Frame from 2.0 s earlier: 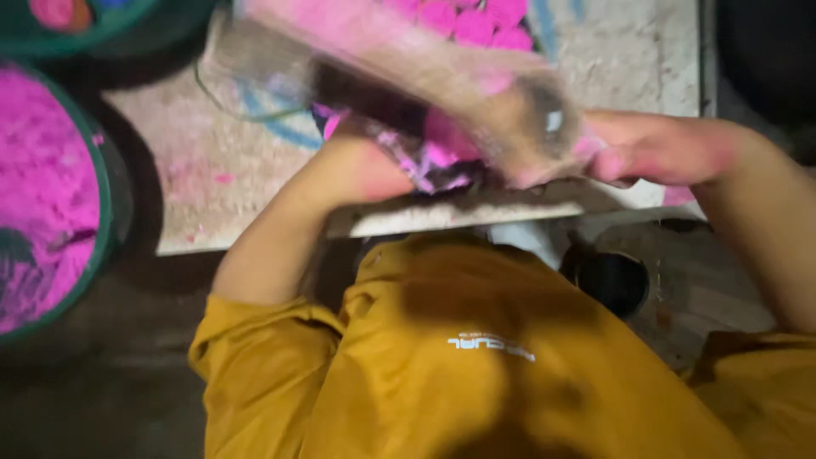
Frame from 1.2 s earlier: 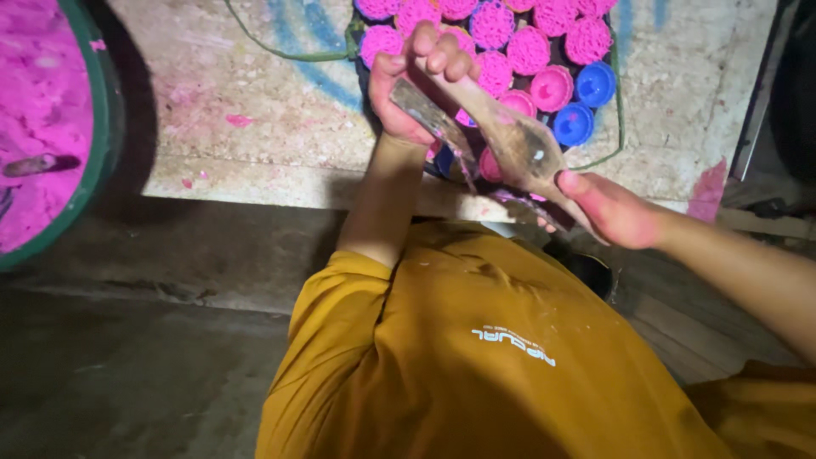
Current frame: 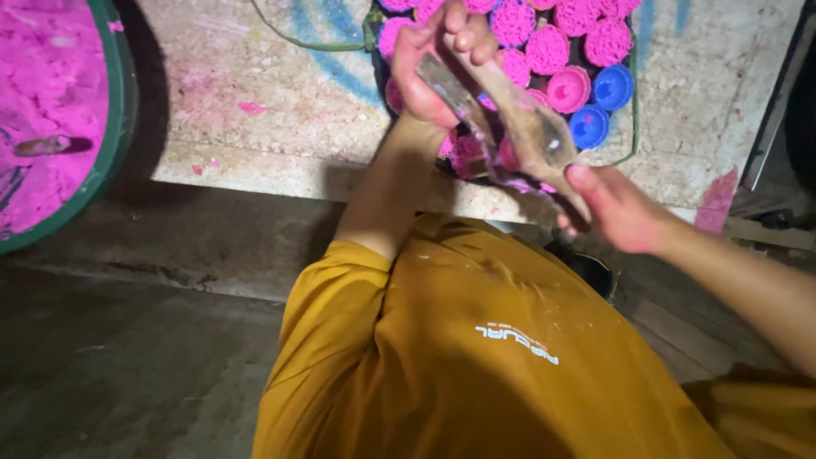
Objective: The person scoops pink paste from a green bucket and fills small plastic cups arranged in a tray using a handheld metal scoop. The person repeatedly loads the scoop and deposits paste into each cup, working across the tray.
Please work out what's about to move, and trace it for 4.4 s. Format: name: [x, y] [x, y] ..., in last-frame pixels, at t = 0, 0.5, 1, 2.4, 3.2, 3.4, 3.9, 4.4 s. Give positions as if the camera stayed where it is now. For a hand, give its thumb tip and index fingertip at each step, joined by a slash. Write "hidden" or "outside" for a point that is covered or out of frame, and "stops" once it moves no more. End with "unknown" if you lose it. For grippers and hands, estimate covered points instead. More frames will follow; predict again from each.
wooden hand press with brass nozzle: [513, 133] [526, 113] [550, 104] [536, 78] [556, 60] [595, 43] [580, 92] [560, 71]
left hand: [421, 20]/[449, 26] outside/[477, 5] [457, 144]/[474, 101] outside [475, 41]/[495, 67] [460, 111]/[488, 71] outside outside
right hand: [572, 165]/[551, 202] [585, 155]/[569, 186] [602, 160]/[565, 172] [582, 104]/[581, 146] [613, 100]/[584, 136] [638, 90]/[595, 130] [638, 101]/[607, 159] [613, 93]/[614, 124]

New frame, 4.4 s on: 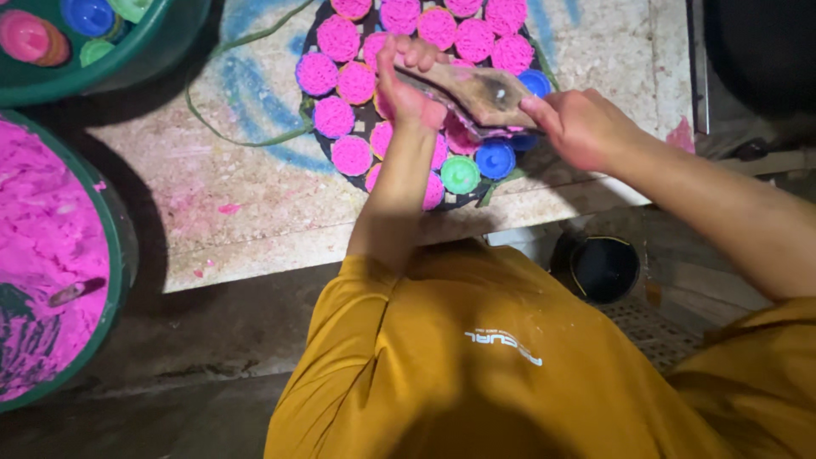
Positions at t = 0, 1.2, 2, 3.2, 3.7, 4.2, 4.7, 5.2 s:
wooden hand press with brass nozzle: [474, 99] [485, 84] [545, 71] outside outside outside outside outside
left hand: [386, 41]/[401, 54] [399, 16]/[420, 31] [443, 132]/[468, 101] outside outside outside outside outside
right hand: [526, 107]/[543, 130] [538, 91]/[552, 115] [593, 110]/[559, 140] outside outside outside outside outside

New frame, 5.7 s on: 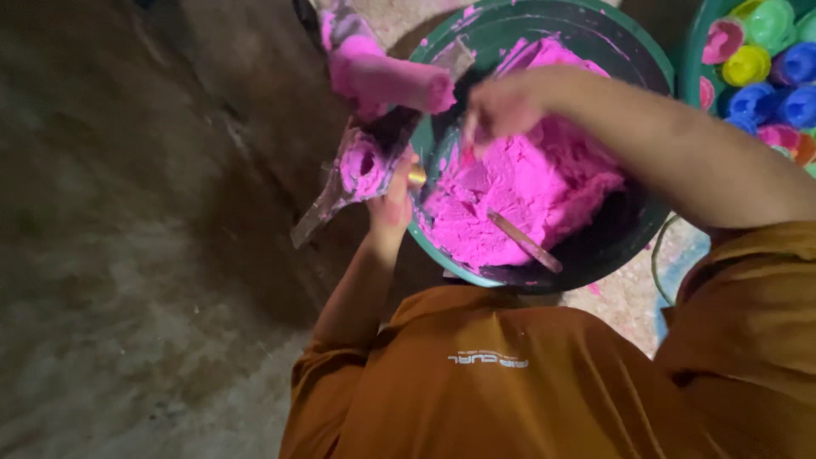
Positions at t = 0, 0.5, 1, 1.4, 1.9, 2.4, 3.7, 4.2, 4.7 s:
wooden hand press with brass nozzle: [372, 130] [354, 114] [357, 113] [347, 111] [348, 104] [357, 101] [355, 96] [416, 110] [539, 196]
red plastic spatula: [471, 150] [449, 193] [440, 172] [425, 171] [472, 210] [519, 183] [558, 64] stops
wooden spreading stick: [524, 241] [524, 241] [524, 241] [524, 241] [524, 241] [524, 241] [525, 228] [570, 197] [552, 217]
left hand: [407, 159]/[401, 148] [387, 143]/[387, 134] [389, 140]/[391, 133] [386, 138]/[391, 135] [385, 135]/[384, 129] [384, 126]/[388, 121] [389, 117]/[388, 108] [421, 134]/[420, 112] [562, 203]/[570, 167]
right hand: [466, 153]/[458, 151] [469, 180]/[447, 173] [460, 174]/[443, 172] [462, 170]/[447, 164] [484, 195]/[486, 197] [595, 184]/[579, 169] [571, 242]/[545, 216] [656, 252]/[623, 230] [633, 247]/[631, 232]

